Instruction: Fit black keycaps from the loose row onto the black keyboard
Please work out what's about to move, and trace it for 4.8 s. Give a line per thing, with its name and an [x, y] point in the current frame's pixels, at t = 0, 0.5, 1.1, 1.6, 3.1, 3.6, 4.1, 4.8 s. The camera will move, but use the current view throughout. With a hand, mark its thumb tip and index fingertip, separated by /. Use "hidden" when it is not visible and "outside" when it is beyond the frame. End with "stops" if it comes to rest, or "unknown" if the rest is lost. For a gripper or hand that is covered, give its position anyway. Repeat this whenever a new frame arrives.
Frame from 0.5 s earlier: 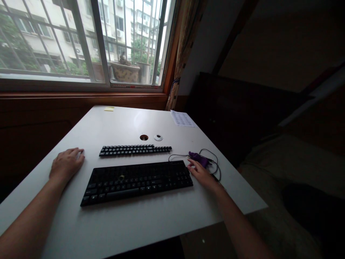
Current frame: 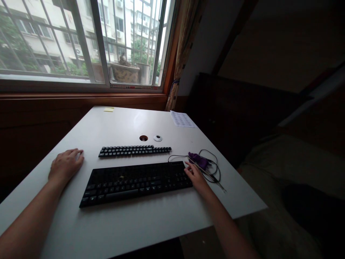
black keycap: [186, 168] [188, 169] [188, 169] [190, 167] [179, 156] [184, 164] stops
right hand: [186, 169]/[184, 163] [189, 168]/[187, 162] [188, 169]/[188, 161] [189, 168]/[189, 161] [180, 157]/[178, 156] [187, 165]/[183, 165] [188, 165]/[185, 167] [188, 163]/[182, 158]

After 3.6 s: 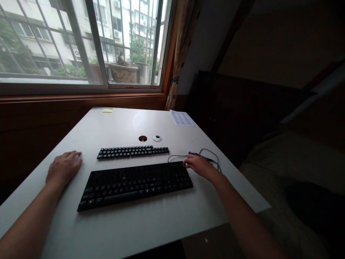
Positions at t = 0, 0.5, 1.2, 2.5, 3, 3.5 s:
right hand: [187, 166]/[183, 166] [188, 165]/[185, 167] [188, 163]/[182, 158] [186, 164]/[186, 157] stops

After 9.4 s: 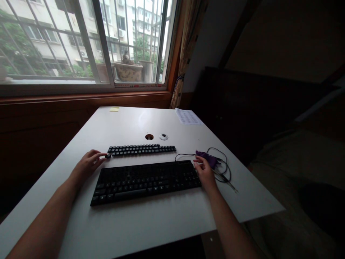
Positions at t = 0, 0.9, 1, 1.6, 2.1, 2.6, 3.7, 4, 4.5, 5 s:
black keycap: [108, 156] [108, 157] [108, 157] [102, 155] [101, 156] [99, 177] [100, 178] [100, 179] [101, 179] [100, 183]
left hand: [105, 159]/[107, 155] [107, 160]/[108, 157] [107, 160]/[108, 158] [103, 158]/[102, 157] [102, 158]/[100, 157] [96, 180]/[97, 182] [98, 182]/[95, 185] [97, 182]/[96, 186] [98, 181]/[97, 185] [103, 168]/[103, 166]
right hand: [195, 162]/[195, 157] [193, 162]/[195, 157] [193, 162]/[195, 157] [190, 166]/[188, 162] [177, 179]/[172, 173] [179, 177]/[174, 173] [180, 176]/[174, 172] stops

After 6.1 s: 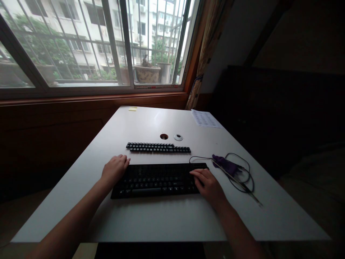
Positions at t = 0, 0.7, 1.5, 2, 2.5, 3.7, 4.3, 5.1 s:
left hand: [129, 160]/[126, 164] [122, 164]/[118, 168] [118, 171]/[119, 166] [118, 170]/[120, 166] [120, 171]/[120, 165] [120, 167]/[121, 165] stops
right hand: [197, 177]/[190, 173] [196, 177]/[189, 173] [197, 177]/[190, 173] [197, 177]/[190, 173] [207, 172]/[201, 167] [211, 173]/[207, 169] stops

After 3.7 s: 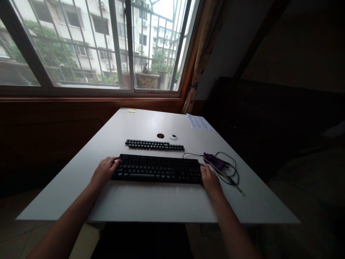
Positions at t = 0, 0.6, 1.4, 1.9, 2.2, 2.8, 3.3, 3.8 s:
left hand: [119, 160]/[120, 160] [119, 160]/[120, 159] [119, 161]/[120, 160] [119, 160]/[120, 160] [119, 161]/[121, 159] [118, 157]/[120, 153] [125, 149]/[129, 146] [120, 148]/[130, 145]

